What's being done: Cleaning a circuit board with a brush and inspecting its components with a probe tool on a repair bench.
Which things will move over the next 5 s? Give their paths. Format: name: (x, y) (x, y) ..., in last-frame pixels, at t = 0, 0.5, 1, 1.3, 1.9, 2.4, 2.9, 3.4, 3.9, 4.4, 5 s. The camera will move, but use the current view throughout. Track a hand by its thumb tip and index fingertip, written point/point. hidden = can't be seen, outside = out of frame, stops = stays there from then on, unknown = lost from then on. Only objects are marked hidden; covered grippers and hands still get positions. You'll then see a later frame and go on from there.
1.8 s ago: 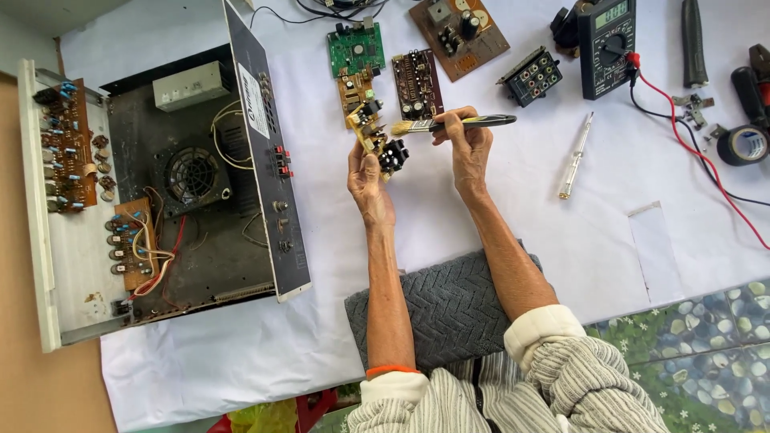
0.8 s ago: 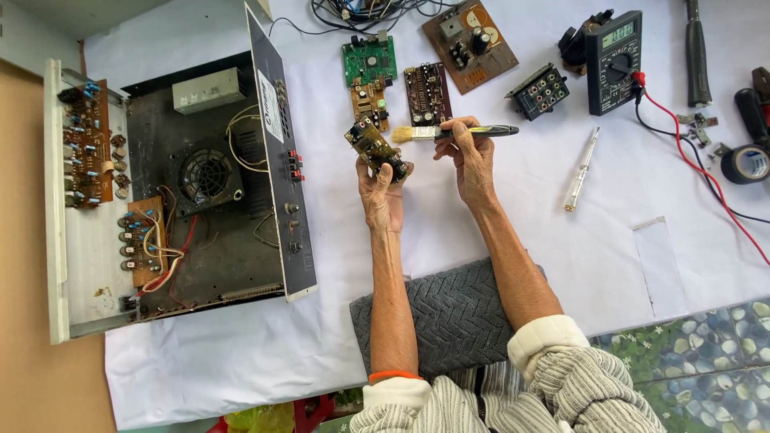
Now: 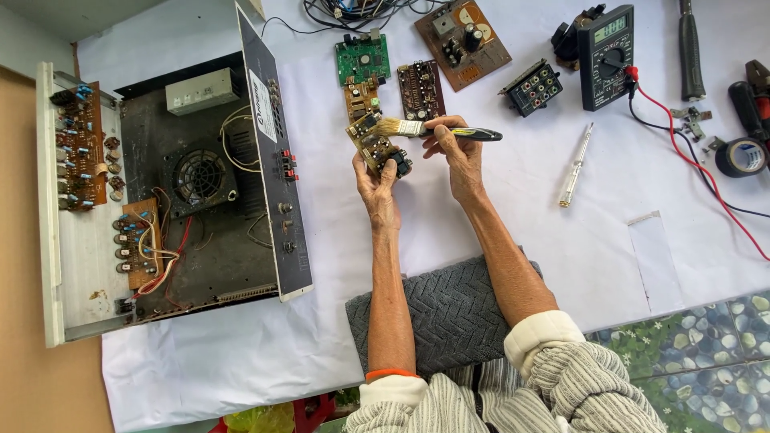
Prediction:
small yellow circuit board with black jacks: (378, 144) (388, 145) (415, 150) (409, 154) (408, 154) (410, 154) (412, 150) (415, 154) (418, 158) (418, 163) (392, 153)
left hand: (390, 158)/(369, 143) (394, 158)/(376, 137) (409, 162)/(391, 136) (530, 284)/(536, 275) outside (530, 416)/(624, 395) (402, 190)/(393, 160) (389, 162)/(395, 156) (406, 165)/(402, 151) (406, 170)/(401, 156) (390, 164)/(371, 146)
right hand: (438, 124)/(428, 122) (435, 123)/(427, 119) (421, 134)/(421, 139) (416, 138)/(417, 140) (421, 139)/(422, 146) (422, 139)/(425, 148) (426, 138)/(426, 143) (422, 135)/(422, 138) (423, 135)/(421, 135) (418, 137)/(419, 128) (462, 123)/(446, 124)

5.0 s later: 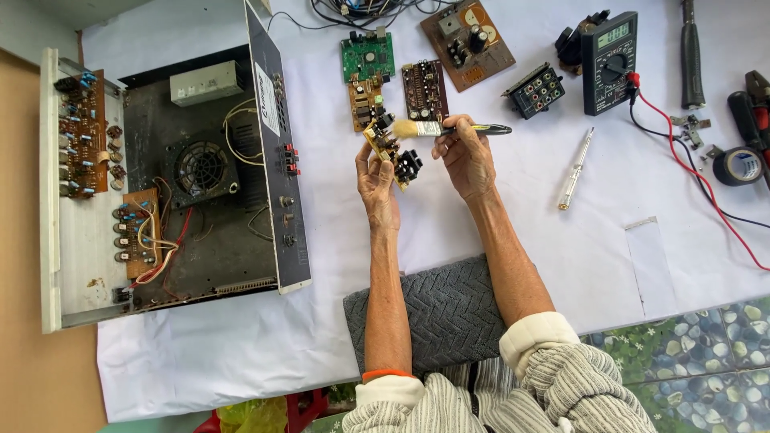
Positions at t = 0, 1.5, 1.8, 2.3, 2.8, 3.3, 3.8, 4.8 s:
small yellow circuit board with black jacks: (391, 148) (384, 151) (386, 151) (381, 151) (383, 151) (390, 146) (379, 150) (376, 151)
left hand: (389, 158)/(371, 140) (368, 159)/(372, 144) (370, 158)/(373, 144) (366, 159)/(366, 145) (370, 156)/(371, 140) (377, 157)/(376, 137) (364, 158)/(364, 139) (373, 158)/(358, 137)
right hand: (461, 120)/(445, 120) (457, 120)/(441, 123) (446, 124)/(434, 126) (448, 122)/(436, 124) (457, 120)/(438, 131) (435, 126)/(428, 135) (448, 116)/(438, 125) (458, 113)/(446, 110)

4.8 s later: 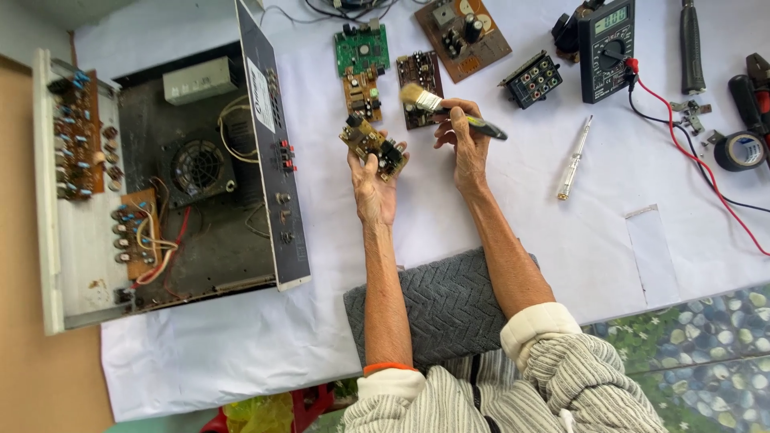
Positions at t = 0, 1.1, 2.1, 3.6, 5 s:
black-handled paintbrush: (452, 112) (451, 121) (446, 123) (446, 97) (429, 100)
clear tester screwdriver: (575, 159) (575, 159) (575, 159) (575, 159) (521, 148)
left hand: (370, 154)/(355, 134) (385, 159)/(361, 136) (395, 158)/(360, 132) (378, 152)/(349, 138) (374, 149)/(351, 136)
right hand: (454, 106)/(443, 103) (463, 107)/(443, 114) (454, 109)/(437, 117) (429, 123)/(443, 90) (515, 146)/(520, 123)

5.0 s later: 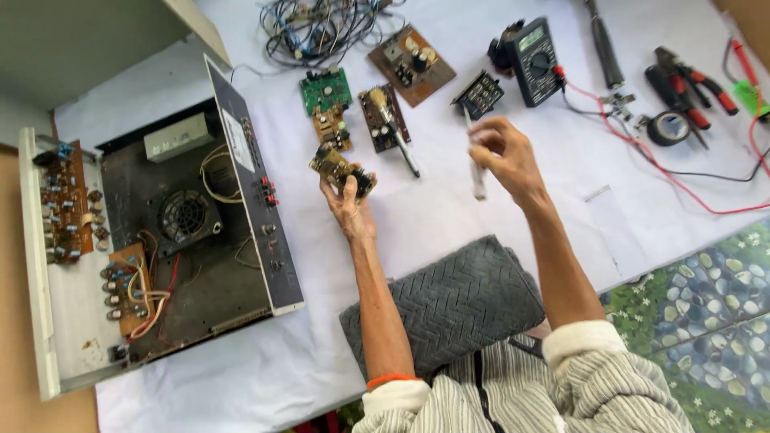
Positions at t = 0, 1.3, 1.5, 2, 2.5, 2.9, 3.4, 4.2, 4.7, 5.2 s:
small yellow circuit board with black jacks: (343, 172) (338, 173) (339, 174) (337, 175) (333, 177) (333, 176) (335, 172) (327, 178) stops
clear tester screwdriver: (474, 154) (403, 143) (404, 144) (397, 151) (391, 160) (388, 166) (388, 162) (384, 164) stops
left hand: (347, 176)/(324, 168) (356, 183)/(319, 169) (358, 184)/(319, 170) (360, 189)/(317, 173) (356, 187)/(314, 174) (357, 186)/(314, 174) (358, 186)/(315, 171) (353, 189)/(310, 178) stops
right hand: (470, 154)/(471, 135) (394, 149)/(389, 149) (393, 150)/(389, 150) (382, 160)/(380, 158) (376, 168)/(374, 167) (370, 172)/(368, 172) (372, 168)/(370, 170) (368, 168)/(366, 167) (381, 156)/(376, 160) (378, 159)/(374, 164)

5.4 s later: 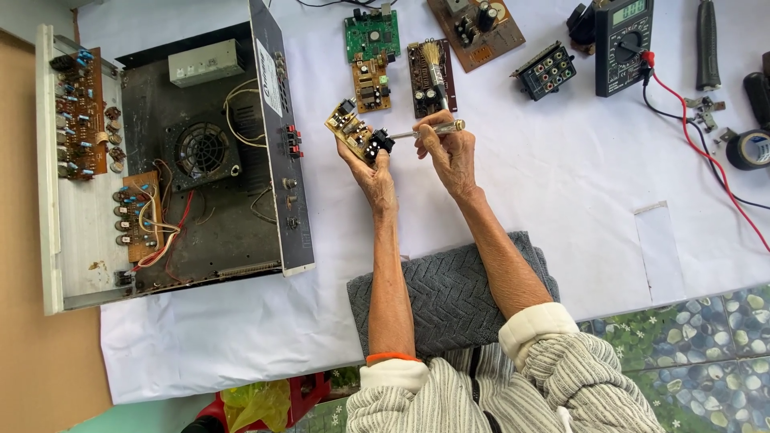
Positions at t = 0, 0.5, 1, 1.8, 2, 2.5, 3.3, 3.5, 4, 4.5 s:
clear tester screwdriver: (426, 131) (429, 131) (433, 127) (434, 129) (436, 127) (435, 127) (426, 133) (434, 127) (441, 115) (430, 127)
left hand: (383, 150)/(340, 128) (384, 149)/(341, 128) (386, 149)/(343, 128) (388, 150)/(353, 128) (389, 151)/(354, 127) (388, 151)/(352, 128) (381, 149)/(340, 131) (375, 150)/(332, 136) (377, 146)/(346, 129) (355, 143)/(347, 128)
right hand: (422, 124)/(416, 128) (422, 125)/(418, 128) (428, 119)/(421, 125) (427, 121)/(423, 128) (430, 119)/(425, 127) (428, 119)/(423, 127) (423, 121)/(418, 128) (435, 116)/(427, 122) (453, 106)/(440, 110) (442, 113)/(427, 121)

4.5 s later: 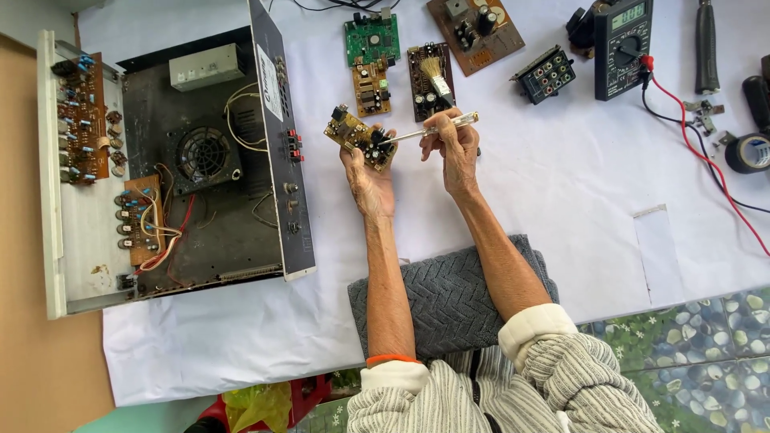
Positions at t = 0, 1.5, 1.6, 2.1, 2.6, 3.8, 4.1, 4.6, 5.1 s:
right hand: (441, 116)/(427, 124) (429, 123)/(419, 130) (429, 123)/(419, 129) (428, 123)/(417, 130) (430, 121)/(418, 129) (434, 118)/(421, 128) (428, 123)/(418, 130) stops

